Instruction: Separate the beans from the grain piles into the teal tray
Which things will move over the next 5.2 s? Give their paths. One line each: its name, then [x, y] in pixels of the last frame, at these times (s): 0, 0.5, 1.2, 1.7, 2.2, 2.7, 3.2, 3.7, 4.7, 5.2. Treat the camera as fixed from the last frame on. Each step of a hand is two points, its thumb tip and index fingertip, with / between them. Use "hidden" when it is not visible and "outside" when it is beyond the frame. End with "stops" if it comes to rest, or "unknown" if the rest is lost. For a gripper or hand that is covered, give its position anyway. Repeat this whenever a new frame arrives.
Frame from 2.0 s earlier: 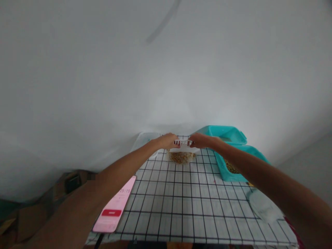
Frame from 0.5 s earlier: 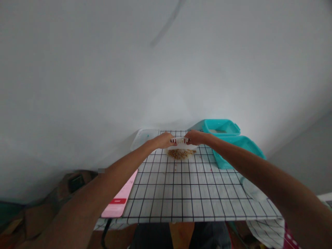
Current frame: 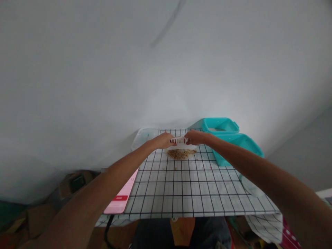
white slotted plastic scraper: [180, 144] [180, 146] [180, 152] [180, 155] [177, 145] [172, 143] [172, 145] [173, 152] [190, 143] [191, 143]
pile of tan beans and grain: [181, 154] [180, 156] [181, 162] [181, 166] stops
left hand: [176, 145]/[173, 146] [176, 148]/[173, 147] [176, 153]/[173, 154] [177, 157]/[173, 157] [173, 147]/[169, 148] [168, 145]/[165, 145] [168, 146]/[166, 145] [170, 155]/[166, 154] [186, 144]/[183, 143] [187, 145]/[183, 144]
right hand: [188, 143]/[187, 142] [188, 145]/[187, 144] [189, 151]/[188, 150] [189, 155]/[188, 153] [187, 145]/[184, 144] unknown

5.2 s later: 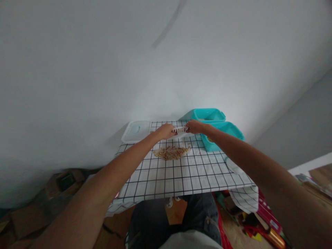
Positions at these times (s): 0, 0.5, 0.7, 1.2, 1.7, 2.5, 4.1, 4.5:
white slotted plastic scraper: [181, 133] [180, 140] [180, 140] [182, 138] [179, 144] [169, 147] [184, 142] [232, 112]
left hand: [177, 134]/[173, 133] [177, 141]/[174, 140] [177, 141]/[173, 141] [178, 138]/[176, 139] [175, 145]/[175, 146] [165, 149]/[162, 150] [178, 142]/[182, 138] [196, 126]/[187, 119]

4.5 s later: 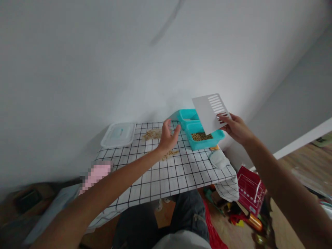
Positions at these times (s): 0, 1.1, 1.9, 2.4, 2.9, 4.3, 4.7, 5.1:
white slotted plastic scraper: [212, 113] [208, 178] [196, 198] [207, 177] [209, 179] stops
teal tray of green beans: [204, 135] [183, 178] [171, 204] [187, 191] [186, 194] [187, 195] [186, 195] [186, 191]
left hand: [181, 127]/[172, 120] [151, 175]/[165, 165] [125, 208]/[143, 185] [158, 193]/[162, 184] [160, 188]/[162, 187] [160, 197]/[161, 184] [156, 198]/[160, 183] [158, 189]/[159, 186]
right hand: [221, 117]/[218, 116] [220, 173]/[213, 170] [208, 192]/[201, 189] [215, 176]/[213, 174] [216, 174]/[215, 176] [217, 182]/[216, 179] [215, 180]/[215, 177] [216, 179]/[216, 176]

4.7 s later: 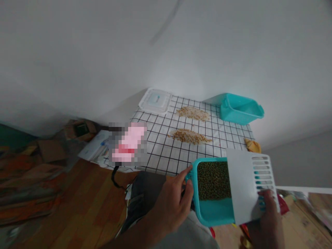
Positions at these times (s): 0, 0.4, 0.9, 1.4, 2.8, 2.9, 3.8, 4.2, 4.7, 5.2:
white slotted plastic scraper: [250, 185] [248, 183] [250, 182] [250, 182] [250, 182] [251, 182] [250, 181] [251, 181] [248, 182] [236, 184]
teal tray of green beans: [218, 190] [217, 185] [219, 184] [218, 184] [218, 182] [218, 182] [218, 182] [219, 182] [218, 182] [205, 184]
left hand: [193, 181]/[196, 166] [192, 172]/[191, 168] [191, 170]/[193, 164] [191, 168]/[192, 168] [190, 165]/[190, 165] [191, 164]/[191, 164] [189, 162]/[190, 162] [193, 162]/[195, 162] [201, 168]/[196, 159] [189, 167]/[188, 158]
right hand: [262, 193]/[256, 187] [261, 192]/[255, 185] [261, 192]/[255, 186] [261, 189]/[254, 186] [260, 190]/[254, 181] [260, 189]/[254, 181] [261, 188]/[254, 182] [260, 188]/[255, 181] [262, 191]/[255, 184] [253, 191]/[244, 188]

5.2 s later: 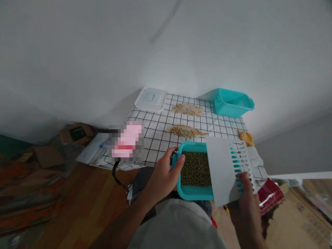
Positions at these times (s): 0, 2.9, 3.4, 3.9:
white slotted plastic scraper: [229, 170] [220, 122] [208, 127] [199, 115]
teal tray of green beans: [200, 172] hidden [185, 201] hidden
right hand: [243, 174]/[236, 173] [228, 124]/[226, 123] [214, 128]/[214, 125] [203, 116]/[202, 112]

